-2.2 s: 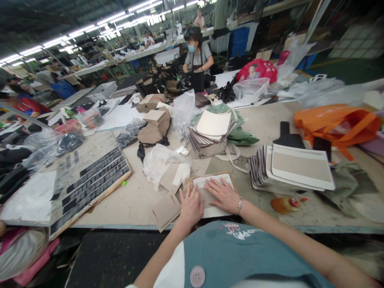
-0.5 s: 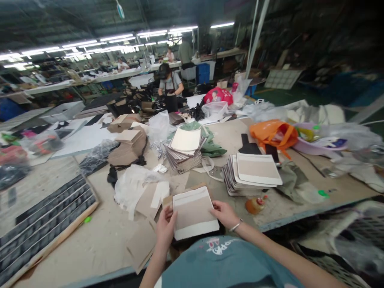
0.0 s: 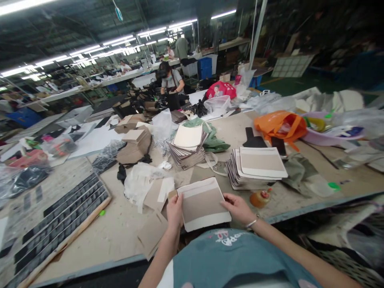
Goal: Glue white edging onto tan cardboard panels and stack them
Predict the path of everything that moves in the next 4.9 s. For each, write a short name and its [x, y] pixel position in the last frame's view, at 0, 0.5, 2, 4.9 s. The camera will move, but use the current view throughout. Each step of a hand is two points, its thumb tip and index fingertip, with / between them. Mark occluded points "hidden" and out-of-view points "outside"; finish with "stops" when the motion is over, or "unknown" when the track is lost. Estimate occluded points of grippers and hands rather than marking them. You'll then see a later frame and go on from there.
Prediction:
white-edged tan panel: [202, 205] [213, 204] hidden hidden
tan cardboard sheet: [152, 233] [152, 233] [152, 233] [132, 226]
right hand: [222, 203]/[218, 201] [233, 202]/[228, 200] [203, 142]/[200, 144] unknown

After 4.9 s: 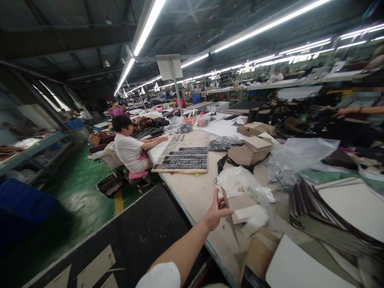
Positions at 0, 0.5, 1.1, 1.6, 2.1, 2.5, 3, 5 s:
tan cardboard sheet: [229, 214] [286, 267] [335, 287] outside outside [315, 284] [313, 286] [311, 283]
left hand: [233, 214]/[217, 190] [280, 237]/[316, 265] [278, 226]/[292, 250] [282, 262]/[279, 267] [281, 248]/[279, 252] [277, 246]/[275, 249] [274, 252]/[271, 247] unknown

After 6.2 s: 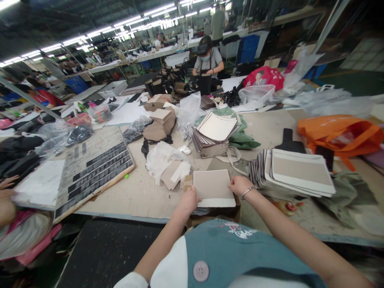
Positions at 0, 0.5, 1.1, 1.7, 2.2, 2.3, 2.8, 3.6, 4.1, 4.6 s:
left hand: [199, 200]/[194, 187] [198, 195]/[196, 192] [195, 194]/[193, 194] [206, 206]/[200, 189] [208, 207]/[200, 189] [208, 207]/[200, 189] [208, 206]/[200, 189] [208, 204]/[199, 188] [211, 199]/[203, 183] [205, 198]/[199, 183]
right hand: [230, 186]/[232, 188] [230, 186]/[232, 187] [230, 186]/[232, 187] [230, 187]/[231, 187] [230, 187]/[231, 187] [229, 187]/[231, 187] [226, 184]/[230, 182] [223, 191]/[219, 179] [223, 191]/[219, 180] [227, 189]/[222, 179]

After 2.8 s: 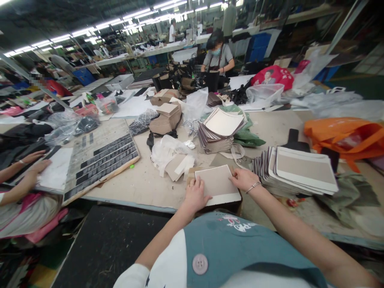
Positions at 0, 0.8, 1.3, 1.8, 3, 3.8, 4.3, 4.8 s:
amber glue bottle: [286, 202] [286, 202] [286, 202] [286, 202] [282, 201] [216, 183] [211, 183] [241, 182]
left hand: [211, 197]/[203, 181] [211, 195]/[203, 180] [214, 190]/[206, 176] [208, 190]/[202, 176] [204, 206]/[210, 191] [207, 203]/[210, 191] stops
right hand: [230, 177]/[233, 176] [225, 184]/[222, 173] [225, 184]/[222, 174] [229, 182]/[225, 173] [273, 204]/[279, 197] [224, 188]/[219, 177] [218, 187]/[214, 176] [243, 186]/[244, 176]

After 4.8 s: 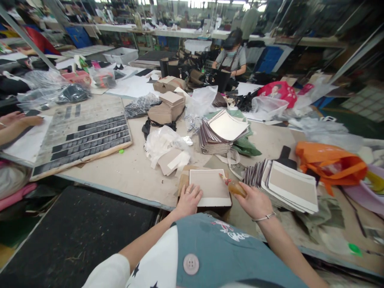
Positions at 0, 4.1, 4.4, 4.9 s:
amber glue bottle: [236, 189] [258, 209] stops
white edging strip: hidden [174, 158] [172, 160] [214, 190]
left hand: [196, 205]/[203, 193] [175, 159]/[173, 164] [170, 159]/[165, 167] [208, 188]/[205, 191]

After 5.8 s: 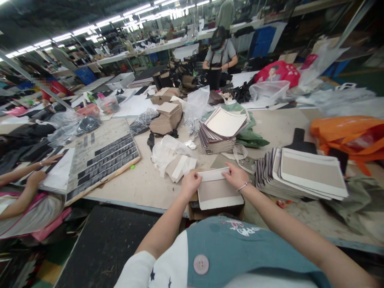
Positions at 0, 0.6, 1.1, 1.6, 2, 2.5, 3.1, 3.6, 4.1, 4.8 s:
white backing panel: [220, 190] [219, 189] [216, 189] [216, 189] [216, 188] [216, 188] [216, 190] [264, 170] [257, 173] [245, 178]
tan cardboard sheet: [219, 189] [217, 189] [211, 189] [213, 188] [215, 188] [215, 188] [216, 189] [264, 170] [257, 173] [245, 178]
white edging strip: [212, 174] [212, 175] [212, 175] [212, 175] [213, 174] [212, 174] [214, 177] [268, 156] [259, 158] [243, 163]
left hand: [200, 178]/[199, 179] [197, 181]/[196, 175] [202, 194]/[202, 187] [204, 195]/[204, 180] [204, 195]/[204, 181] [203, 195]/[205, 180] [199, 188]/[197, 178] [193, 188]/[190, 184] [191, 195]/[189, 191] [217, 190]/[220, 182]
right hand: [225, 173]/[226, 164] [225, 177]/[224, 166] [214, 192]/[210, 180] [217, 191]/[214, 177] [221, 188]/[222, 175] [221, 187]/[222, 174] [231, 187]/[234, 177] [291, 175]/[289, 173] unknown

